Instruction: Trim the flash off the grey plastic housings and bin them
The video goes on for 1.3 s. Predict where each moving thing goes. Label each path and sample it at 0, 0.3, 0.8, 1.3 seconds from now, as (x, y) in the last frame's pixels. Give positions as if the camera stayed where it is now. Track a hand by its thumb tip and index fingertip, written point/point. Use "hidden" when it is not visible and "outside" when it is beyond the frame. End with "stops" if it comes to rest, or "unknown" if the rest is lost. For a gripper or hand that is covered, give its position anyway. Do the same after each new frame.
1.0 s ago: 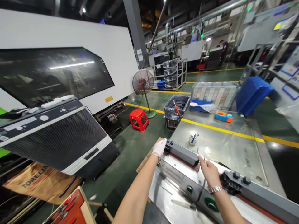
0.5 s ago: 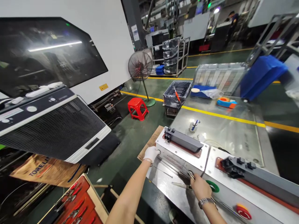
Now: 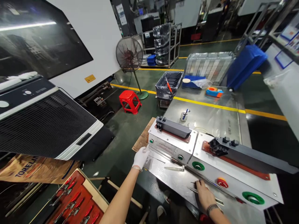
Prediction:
metal caliper: (206, 195) (181, 159) (165, 114) (167, 116)
left hand: (148, 151)/(146, 147) (155, 139)/(152, 134) (166, 128)/(164, 118) (165, 128)/(163, 117)
right hand: (194, 188)/(194, 184) (184, 159)/(179, 156) (161, 118)/(165, 118) (163, 121)/(163, 121)

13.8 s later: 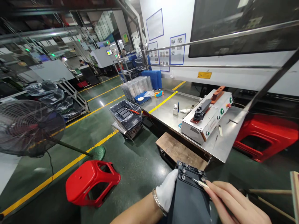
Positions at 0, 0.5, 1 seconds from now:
cream-handled trimming knife: hidden (199, 186) (186, 174)

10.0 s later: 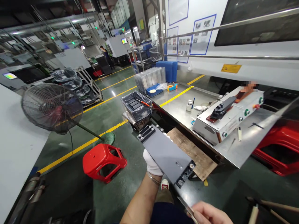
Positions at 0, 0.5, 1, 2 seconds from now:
grey plastic housing: (166, 156) (172, 160) (179, 166) (161, 154)
cream-handled trimming knife: hidden (208, 186) (207, 192) (180, 167)
left hand: (152, 138)/(160, 130) (164, 137)/(167, 148) (173, 142)/(182, 145) (152, 136)/(159, 138)

